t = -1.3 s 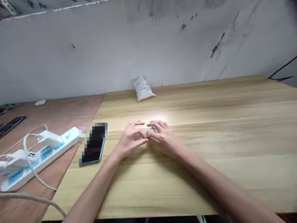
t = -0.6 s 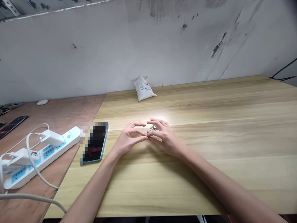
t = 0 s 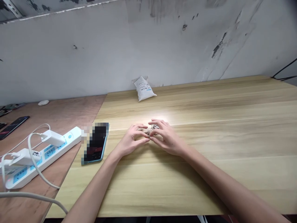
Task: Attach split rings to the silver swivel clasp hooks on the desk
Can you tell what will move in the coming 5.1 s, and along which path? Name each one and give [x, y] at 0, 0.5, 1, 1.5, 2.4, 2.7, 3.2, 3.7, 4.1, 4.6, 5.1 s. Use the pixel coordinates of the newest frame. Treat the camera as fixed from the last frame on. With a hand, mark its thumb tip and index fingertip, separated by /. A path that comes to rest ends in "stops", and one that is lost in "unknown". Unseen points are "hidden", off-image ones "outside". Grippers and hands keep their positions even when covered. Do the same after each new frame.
left hand: [149, 140]/[150, 139] [145, 136]/[145, 138] [148, 135]/[147, 137] [149, 135]/[147, 138] [147, 136]/[146, 136] [144, 133]/[144, 138] [143, 132]/[143, 135] [148, 136]/[150, 135] [147, 134]/[150, 134] [147, 135]/[147, 136] [141, 129]/[143, 130]

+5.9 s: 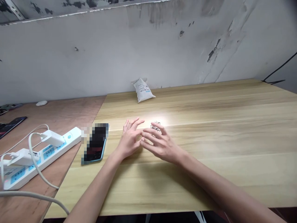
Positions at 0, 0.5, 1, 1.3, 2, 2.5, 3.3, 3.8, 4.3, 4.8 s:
silver swivel clasp hook: [147, 140] [148, 148] stops
silver swivel clasp hook: hidden hidden hidden hidden [153, 127] [149, 132] [149, 132] [148, 133] [148, 136] [154, 146]
left hand: [143, 137]/[147, 136] [140, 133]/[141, 134] [148, 130]/[148, 133] [144, 131]/[145, 135] [148, 130]/[148, 132] [148, 131]/[150, 132] [148, 132]/[150, 134] [147, 132]/[149, 133] [146, 134]/[147, 137] [140, 131]/[138, 134]
right hand: [148, 142]/[141, 146] [156, 132]/[156, 135] [157, 127]/[158, 131] [156, 128]/[157, 132] [156, 130]/[155, 130] [151, 133]/[151, 137] [151, 133]/[152, 136] [149, 135]/[149, 133] [154, 129]/[153, 131] [155, 132]/[154, 133]

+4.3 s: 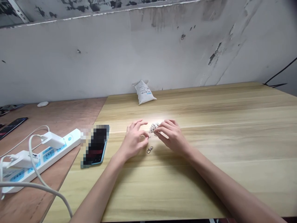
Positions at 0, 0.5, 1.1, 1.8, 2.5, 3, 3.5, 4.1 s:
silver swivel clasp hook: [149, 139] [158, 150] stops
silver swivel clasp hook: hidden hidden [154, 131] [152, 137] [153, 136] [153, 137] [152, 135] [148, 143]
left hand: [147, 137]/[148, 139] [141, 134]/[139, 136] [151, 131]/[151, 132] [152, 135]/[152, 137] [152, 132]/[153, 132] [150, 133]/[151, 136] [151, 133]/[152, 135] [145, 133]/[145, 135]
right hand: [156, 131]/[155, 134] [156, 134]/[156, 135] [157, 131]/[156, 133] [153, 138]/[151, 139] [155, 132]/[156, 136] [157, 131]/[155, 134] [152, 137]/[151, 140] [152, 142]/[148, 145]

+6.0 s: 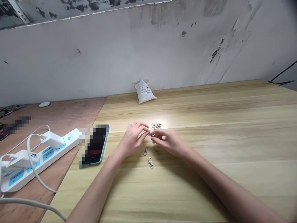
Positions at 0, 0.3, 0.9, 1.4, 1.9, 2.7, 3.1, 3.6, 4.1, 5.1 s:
left hand: [148, 133]/[149, 134] [149, 131]/[151, 132] [149, 130]/[149, 132] [149, 134]/[149, 135] [148, 132]/[148, 133] [149, 132]/[150, 133] [153, 134]/[153, 135] [154, 137]/[156, 133] [153, 136]/[151, 133] [153, 133]/[155, 136]
right hand: [152, 139]/[149, 139] [150, 134]/[150, 142] [153, 132]/[151, 134] [154, 134]/[149, 136] [158, 129]/[155, 131] [154, 134]/[153, 137] [154, 136]/[156, 141] [151, 140]/[150, 147] [151, 140]/[152, 146] [157, 139]/[158, 144]

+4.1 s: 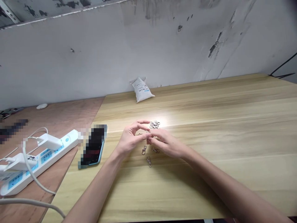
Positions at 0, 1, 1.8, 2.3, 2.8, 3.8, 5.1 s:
silver swivel clasp hook: [149, 136] [151, 133] [151, 134] [150, 150] [154, 163] stops
left hand: [150, 135]/[148, 132] [150, 132]/[152, 135] [151, 132]/[150, 132] [140, 133]/[139, 132] [145, 136]/[148, 132] [144, 130]/[145, 131] [145, 132]/[145, 134]
right hand: [149, 139]/[149, 146] [155, 138]/[156, 143] [152, 136]/[155, 142] [154, 152]/[157, 155] [151, 134]/[152, 138] [150, 130]/[150, 136] [149, 133]/[149, 138]

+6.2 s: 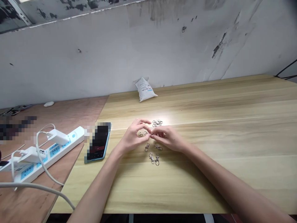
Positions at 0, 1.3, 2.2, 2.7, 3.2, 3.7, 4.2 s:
silver swivel clasp hook: [152, 135] [154, 129] [153, 129] [153, 130] [152, 128] [153, 131] [154, 135]
left hand: [149, 134]/[150, 134] [152, 133]/[154, 133] [151, 132]/[152, 133] [150, 129]/[153, 129] [148, 128]/[151, 129] [150, 131]/[153, 131] [152, 135]/[154, 137]
right hand: [151, 136]/[151, 139] [152, 129]/[154, 137] [152, 128]/[152, 135] [153, 127]/[153, 133] [153, 129]/[155, 132] [153, 130]/[153, 134] [154, 134]/[155, 138]

